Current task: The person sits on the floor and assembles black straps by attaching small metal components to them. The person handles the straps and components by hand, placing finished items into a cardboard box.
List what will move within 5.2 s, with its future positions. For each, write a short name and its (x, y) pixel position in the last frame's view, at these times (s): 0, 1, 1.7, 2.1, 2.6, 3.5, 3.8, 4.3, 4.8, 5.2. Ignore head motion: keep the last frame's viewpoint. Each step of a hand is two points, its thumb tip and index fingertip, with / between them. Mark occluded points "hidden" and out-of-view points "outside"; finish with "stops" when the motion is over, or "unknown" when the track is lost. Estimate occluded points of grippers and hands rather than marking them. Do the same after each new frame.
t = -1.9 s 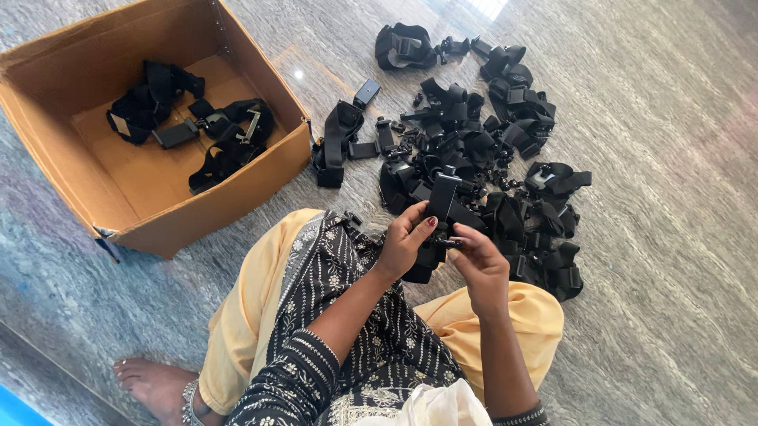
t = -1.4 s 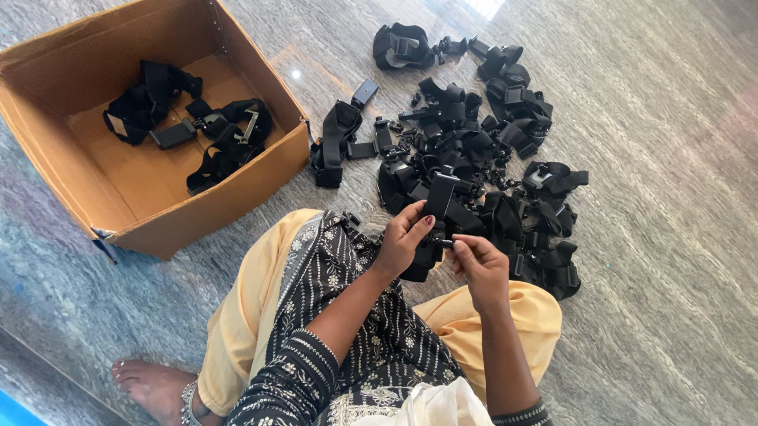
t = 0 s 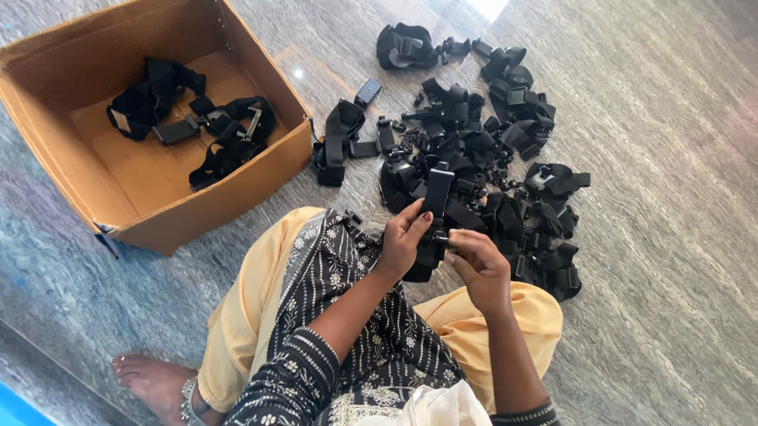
black head strap with phone clamp: (432, 226) (432, 228) (428, 227) (425, 226) (425, 230) (434, 245) stops
left hand: (428, 216)/(435, 203) (429, 218)/(436, 206) (422, 214)/(431, 203) (420, 214)/(429, 203) (420, 218)/(426, 206) (420, 227)/(435, 231) (413, 228)/(429, 232) (417, 236)/(419, 231) (427, 245)/(430, 240) (417, 247)/(423, 243)
right hand: (454, 253)/(456, 241) (462, 244)/(461, 234) (449, 252)/(450, 239) (450, 250)/(452, 235) (447, 249)/(446, 237) (463, 218)/(458, 207) (448, 224)/(445, 204) (438, 232)/(440, 218) stops

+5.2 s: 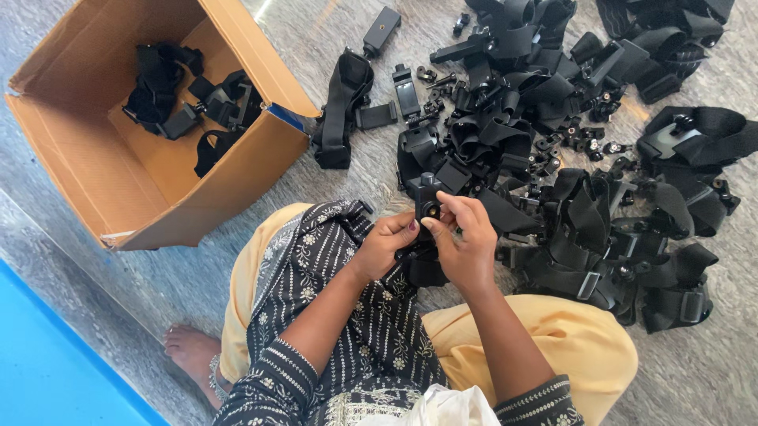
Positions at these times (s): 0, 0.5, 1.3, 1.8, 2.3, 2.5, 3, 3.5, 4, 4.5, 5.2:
left hand: (417, 225)/(435, 215) (407, 222)/(429, 217) (411, 229)/(427, 214) (433, 237)/(430, 207) (428, 233)/(423, 203) (427, 233)/(422, 204) stops
right hand: (428, 220)/(439, 196) (431, 224)/(433, 198) (438, 217)/(443, 193) (456, 200)/(455, 189) (462, 204)/(459, 190) (457, 203)/(456, 196) (455, 199)/(458, 208) (460, 205)/(458, 198) (465, 208)/(461, 197) (465, 207)/(461, 202) (466, 214)/(463, 198)

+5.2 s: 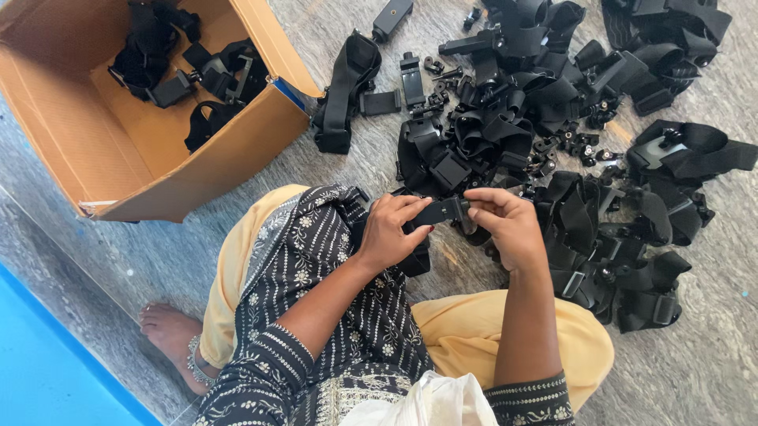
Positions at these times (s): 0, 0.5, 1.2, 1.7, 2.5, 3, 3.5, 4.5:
right hand: (469, 208)/(467, 191) (471, 204)/(467, 194) (473, 201)/(468, 189) (469, 201)/(465, 193) (461, 200)/(458, 191) (456, 206)/(452, 194) stops

